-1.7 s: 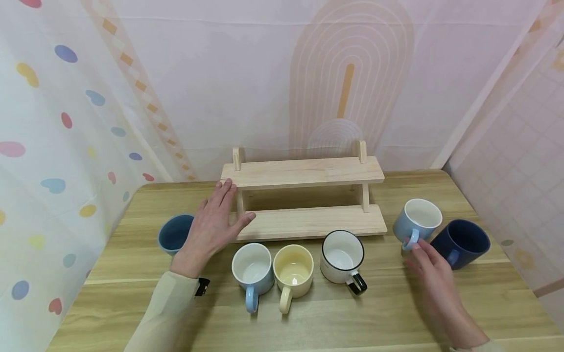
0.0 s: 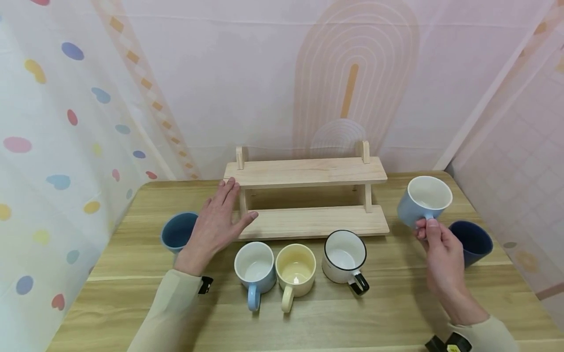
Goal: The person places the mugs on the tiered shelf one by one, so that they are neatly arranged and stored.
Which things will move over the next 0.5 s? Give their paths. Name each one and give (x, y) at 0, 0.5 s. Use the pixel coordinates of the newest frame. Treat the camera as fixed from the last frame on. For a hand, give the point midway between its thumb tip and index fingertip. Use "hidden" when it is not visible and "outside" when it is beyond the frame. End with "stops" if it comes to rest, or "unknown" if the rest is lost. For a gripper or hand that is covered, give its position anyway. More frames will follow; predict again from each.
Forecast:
light blue mug with white interior: (425, 201) (414, 191)

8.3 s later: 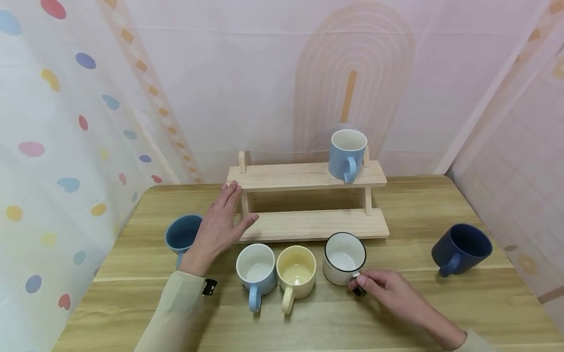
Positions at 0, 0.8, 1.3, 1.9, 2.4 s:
white mug with black rim and handle: (344, 259) (345, 258) (343, 250) (340, 228) (335, 210)
right hand: (341, 281) (344, 280) (348, 270) (346, 252) (336, 238)

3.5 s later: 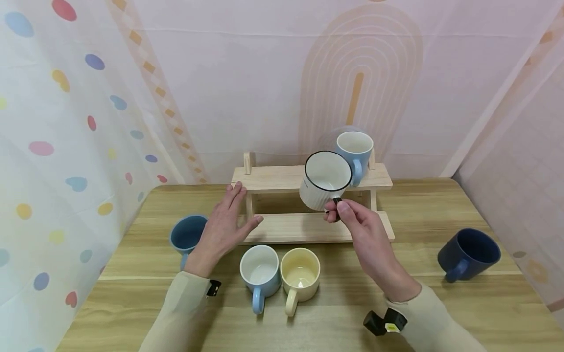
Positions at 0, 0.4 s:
right hand: (318, 207) (313, 194)

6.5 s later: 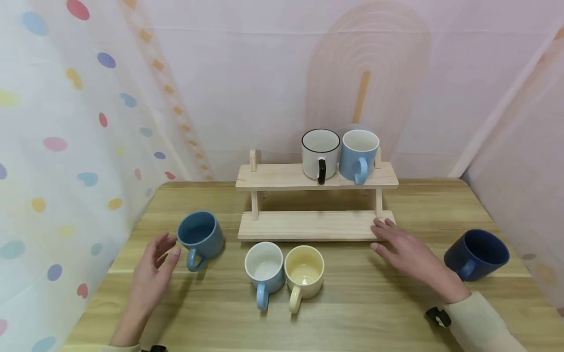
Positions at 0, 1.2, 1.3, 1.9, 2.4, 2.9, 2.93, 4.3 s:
teal blue mug: (201, 237) (200, 236) (201, 236) (198, 235) (190, 223) (201, 210) (200, 209) (247, 167)
left hand: (163, 239) (188, 255) (189, 255) (180, 253) (171, 246) (179, 234) (180, 233) (225, 189)

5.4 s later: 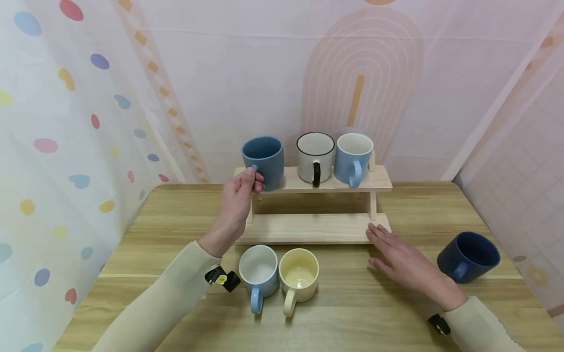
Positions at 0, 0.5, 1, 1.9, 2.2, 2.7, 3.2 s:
teal blue mug: (264, 162) (272, 161) (276, 159) stops
left hand: (246, 175) (257, 173) (265, 175) (270, 173) (268, 172) (257, 180) (245, 200)

